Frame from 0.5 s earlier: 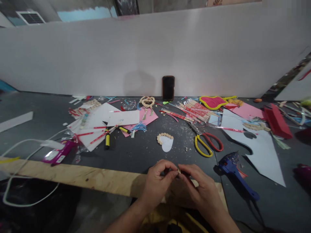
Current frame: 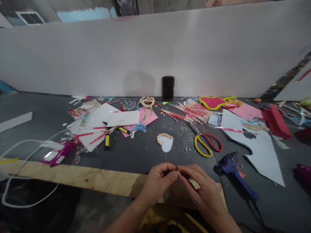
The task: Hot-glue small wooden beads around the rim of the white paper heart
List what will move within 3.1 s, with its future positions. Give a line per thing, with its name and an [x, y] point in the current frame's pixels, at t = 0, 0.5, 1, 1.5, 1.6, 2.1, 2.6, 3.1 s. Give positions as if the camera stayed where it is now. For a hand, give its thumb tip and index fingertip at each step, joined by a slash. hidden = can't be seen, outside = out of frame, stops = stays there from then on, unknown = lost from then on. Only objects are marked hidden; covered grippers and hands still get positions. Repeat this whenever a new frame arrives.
small wooden bead cluster: [178, 173] [179, 172] [179, 174] [181, 169] [179, 166] stops
left hand: [179, 172]/[179, 173] [178, 172]/[178, 174] [179, 173]/[177, 173] [175, 168]/[176, 168] [172, 166]/[173, 165] [166, 168]/[168, 163] [173, 158]/[177, 154] [188, 152]/[187, 152]
right hand: [183, 176]/[177, 169] [183, 176]/[178, 171] [182, 177]/[178, 173] [183, 172]/[180, 168] [182, 169]/[179, 166] [182, 170]/[179, 164] [193, 170]/[188, 166] [238, 185]/[236, 173]

